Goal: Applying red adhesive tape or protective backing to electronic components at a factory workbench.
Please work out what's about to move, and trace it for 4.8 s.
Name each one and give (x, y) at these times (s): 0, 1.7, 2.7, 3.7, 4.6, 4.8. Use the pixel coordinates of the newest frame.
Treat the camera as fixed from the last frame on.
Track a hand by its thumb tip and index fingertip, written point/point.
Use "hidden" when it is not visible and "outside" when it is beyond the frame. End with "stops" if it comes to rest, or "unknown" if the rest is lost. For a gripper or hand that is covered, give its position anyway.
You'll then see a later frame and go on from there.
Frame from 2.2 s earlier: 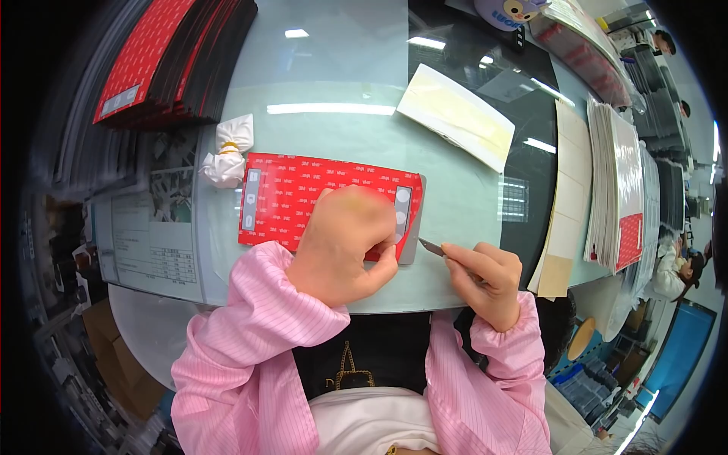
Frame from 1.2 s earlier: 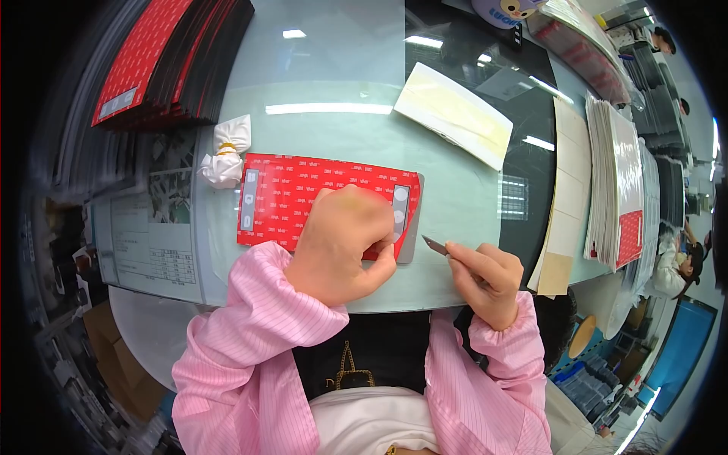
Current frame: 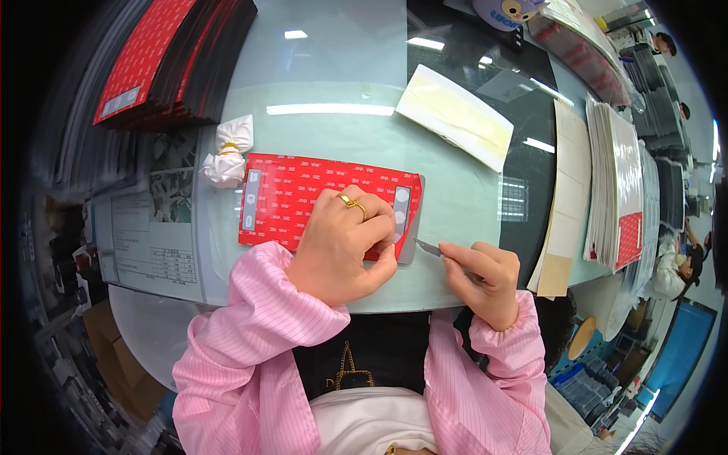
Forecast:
craft knife with white handle: (456, 263) (456, 262) (455, 234) (460, 235) (458, 262) (458, 261)
left hand: (379, 247)/(375, 249) (378, 247)/(374, 250) (376, 249)/(373, 250) (376, 250)/(373, 250) (361, 275)/(359, 274) (363, 275)/(358, 274)
right hand: (452, 259)/(445, 244) (450, 259)/(443, 244) (452, 236)/(447, 219) (453, 237)/(448, 220) (453, 261)/(447, 247) (453, 260)/(447, 247)

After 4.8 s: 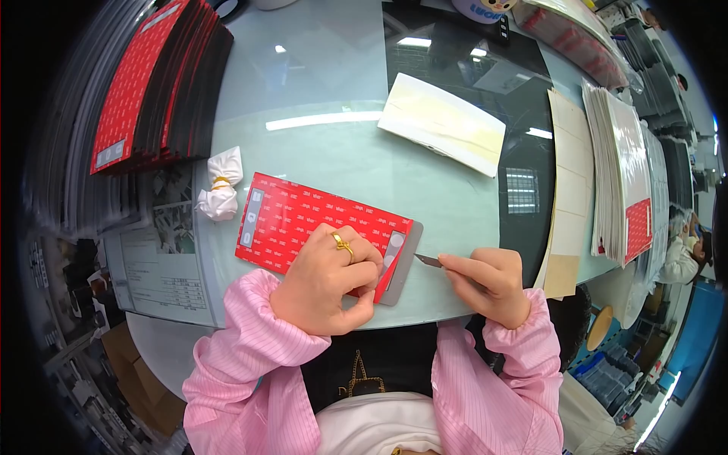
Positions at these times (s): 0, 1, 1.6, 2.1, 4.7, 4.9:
craft knife with white handle: (456, 272) (457, 271) (455, 273) (456, 272) (446, 298) (446, 297)
right hand: (452, 270)/(444, 259) (454, 269)/(443, 255) (454, 271)/(443, 258) (455, 269)/(444, 257) (440, 295)/(432, 285) (441, 294)/(432, 285)

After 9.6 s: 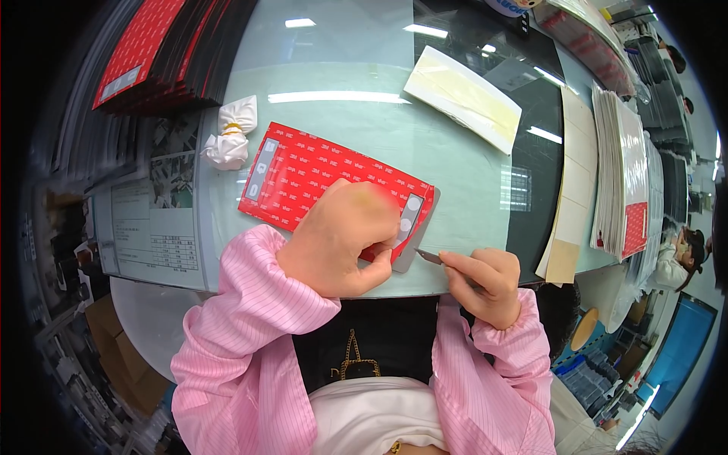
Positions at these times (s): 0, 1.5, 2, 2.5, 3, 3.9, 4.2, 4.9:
red adhesive-backed gray panel: (336, 192) (386, 304) (376, 353) (376, 349) (380, 350) (396, 354) (393, 361) (394, 365)
craft knife with white handle: (456, 270) (505, 227) stops
left hand: (379, 252)/(373, 251) (387, 330)/(356, 259) (355, 344)/(362, 325) (361, 338)/(367, 328) (365, 337)/(371, 332) (382, 323)/(379, 313) (388, 319)/(384, 279) (378, 320)/(381, 310)
right hand: (451, 267)/(444, 254) (422, 307)/(407, 310) (462, 304)/(429, 297) (483, 292)/(484, 300) (441, 335)/(444, 288) (415, 322)/(430, 300) (427, 315)/(436, 313) (434, 311)/(444, 316)

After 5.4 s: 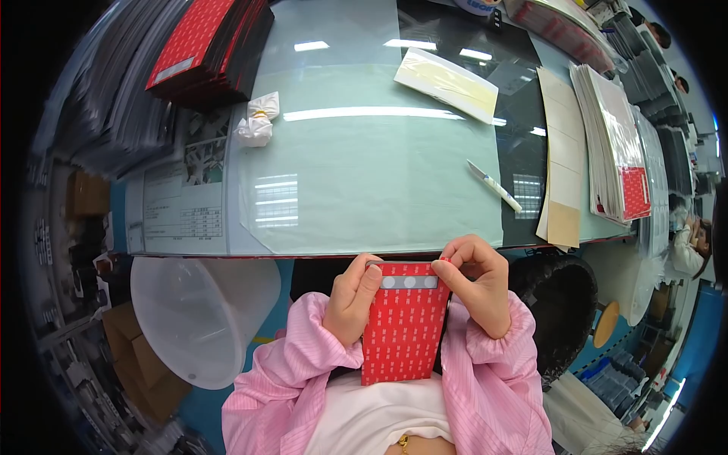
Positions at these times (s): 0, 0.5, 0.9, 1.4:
red adhesive-backed gray panel: (404, 323) (404, 320) (406, 302) (411, 308)
left hand: (376, 265)/(385, 272) (370, 267)/(379, 273) (385, 265)/(384, 270) (342, 249)/(386, 263)
right hand: (435, 265)/(450, 271) (431, 274)/(433, 273) (403, 258)/(429, 260) (460, 232)/(442, 260)

